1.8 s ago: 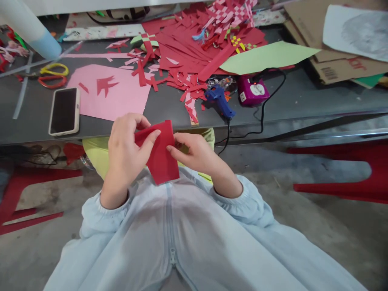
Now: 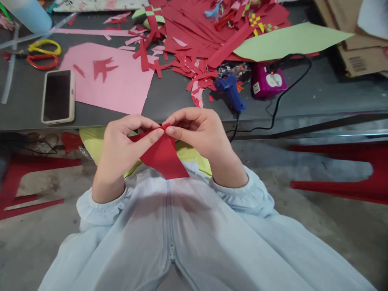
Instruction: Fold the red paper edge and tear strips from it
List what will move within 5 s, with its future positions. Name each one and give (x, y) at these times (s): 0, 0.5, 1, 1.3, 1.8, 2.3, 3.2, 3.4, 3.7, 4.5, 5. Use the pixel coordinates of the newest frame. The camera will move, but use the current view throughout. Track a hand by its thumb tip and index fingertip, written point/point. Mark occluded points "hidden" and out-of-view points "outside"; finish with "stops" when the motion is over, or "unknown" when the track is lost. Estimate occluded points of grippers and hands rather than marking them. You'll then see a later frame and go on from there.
red paper sheet: (162, 155) (163, 158) (164, 158) (163, 158) (160, 156) (154, 151) (152, 152) (152, 152) (152, 153) (150, 149) (149, 148)
left hand: (162, 131)/(161, 134) (168, 131)/(161, 135) (165, 128)/(159, 134) (165, 128)/(158, 133) (162, 127)/(156, 130) (131, 122)/(140, 120) (147, 122)/(141, 120) (146, 122)/(139, 119) (145, 121)/(138, 120) (140, 120)/(135, 127) (140, 118)/(135, 125)
right hand: (162, 130)/(164, 128) (162, 130)/(166, 129) (162, 130)/(166, 129) (163, 131)/(167, 129) (164, 132)/(167, 128) (163, 116)/(171, 117) (161, 113)/(166, 118) (161, 112)/(166, 118) (159, 111)/(165, 117) (157, 112)/(164, 119) (157, 117)/(161, 122)

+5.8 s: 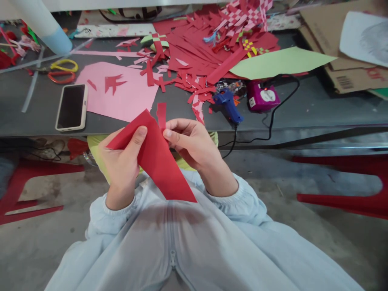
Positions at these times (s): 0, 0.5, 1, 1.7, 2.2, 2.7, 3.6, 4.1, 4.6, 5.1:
red paper sheet: (154, 153) (150, 148) (151, 150) (150, 150) (151, 150) (151, 151) (152, 151) (148, 141) stops
narrow red paper strip: (162, 116) (161, 112) (165, 116) (162, 113) (164, 111) (163, 107) (168, 106) (170, 104) (160, 103) (172, 98)
left hand: (144, 127)/(138, 134) (149, 129)/(138, 126) (147, 128)/(135, 127) (151, 135)/(139, 129) (151, 132)/(138, 127) (150, 131)/(137, 128) (147, 130)/(135, 129) (149, 133)/(143, 134) (145, 132)/(139, 134) (145, 129)/(139, 130)

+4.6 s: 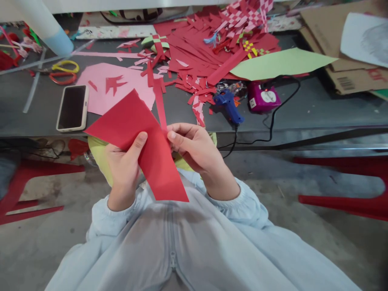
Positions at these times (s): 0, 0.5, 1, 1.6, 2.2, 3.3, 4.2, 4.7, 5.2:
red paper sheet: (145, 141) (147, 140) (146, 139) (146, 138) (145, 139) (143, 132) (137, 128) (142, 120) (141, 122)
narrow red paper strip: (160, 104) (172, 98) (165, 102) (161, 107) (175, 98) (162, 108) (165, 109) (173, 105) (175, 99)
left hand: (145, 133)/(139, 135) (145, 130)/(139, 131) (146, 129)/(137, 131) (153, 136)/(142, 134) (153, 135)/(140, 132) (155, 138)/(147, 140) (151, 136)/(141, 137) (158, 136)/(149, 139) (151, 134)/(147, 139)
right hand: (167, 132)/(166, 135) (167, 127)/(171, 134) (168, 136)/(169, 144) (169, 131)/(171, 135) (171, 128)/(173, 133) (170, 132)/(173, 135) (173, 135)/(171, 140) (173, 130)/(175, 135) (173, 125)/(174, 131)

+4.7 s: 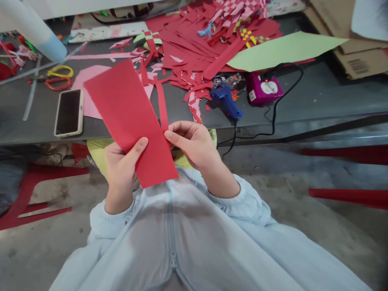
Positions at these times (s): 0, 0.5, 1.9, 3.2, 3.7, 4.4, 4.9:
red paper sheet: (132, 123) (131, 126) (125, 128) (131, 138) (139, 144) (129, 136) (139, 140)
narrow red paper strip: (162, 106) (163, 100) (156, 115) (157, 127) (161, 121) (155, 129) (157, 123)
left hand: (149, 138)/(142, 142) (143, 137)/(140, 142) (144, 144)/(138, 145) (141, 140)/(132, 155) (144, 143)/(139, 142) (137, 143)/(135, 149) (147, 144)/(143, 138)
right hand: (163, 132)/(168, 136) (162, 127)/(166, 133) (156, 135)/(163, 138) (157, 137)/(161, 141) (156, 136)/(164, 137) (158, 139)/(164, 142) (160, 137)/(165, 136)

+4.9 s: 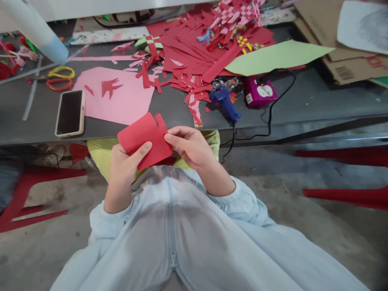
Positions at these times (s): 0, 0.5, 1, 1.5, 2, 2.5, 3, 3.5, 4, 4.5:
red paper sheet: (143, 139) (142, 139) (140, 138) (139, 137) (137, 137) (142, 132) (140, 133) (138, 132) (136, 129) (122, 107)
narrow red paper strip: (161, 122) (163, 120) (164, 120) (161, 124) (159, 122) (164, 119) (162, 121) (165, 122) (167, 120) (196, 121)
left hand: (151, 143)/(146, 138) (148, 142)/(143, 137) (147, 141)/(142, 140) (145, 140)/(140, 140) (143, 138)/(139, 141) (149, 141)/(147, 150) (146, 141)/(145, 149) (145, 138)/(143, 147) (143, 137)/(141, 144) (129, 119)/(121, 127)
right hand: (164, 136)/(168, 136) (165, 134)/(168, 133) (165, 135)/(168, 135) (163, 137)/(165, 138) (163, 139)/(163, 143) (165, 134)/(167, 137) (164, 138)/(166, 139) (166, 135)/(167, 137) (166, 134)/(168, 140) (198, 128)/(194, 134)

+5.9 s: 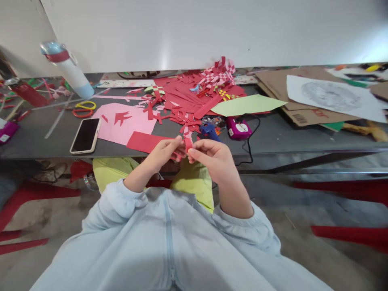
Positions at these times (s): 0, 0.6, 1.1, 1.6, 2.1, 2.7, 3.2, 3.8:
narrow red paper strip: (188, 146) (202, 147) (193, 148) (194, 149) (196, 151) (218, 155) (195, 150) (155, 157)
left hand: (185, 135)/(190, 153) (180, 133)/(182, 136) (177, 160)/(186, 165) (188, 157)/(192, 154) (188, 159)/(196, 153) (187, 170)/(199, 163) (183, 164)/(183, 162) (149, 152)/(147, 157)
right hand: (186, 151)/(191, 151) (180, 158)/(182, 156) (196, 149)/(196, 150) (196, 147)/(196, 150) (192, 167)/(189, 166) (214, 151)/(212, 159) (184, 155)/(188, 161) (185, 154)/(185, 158)

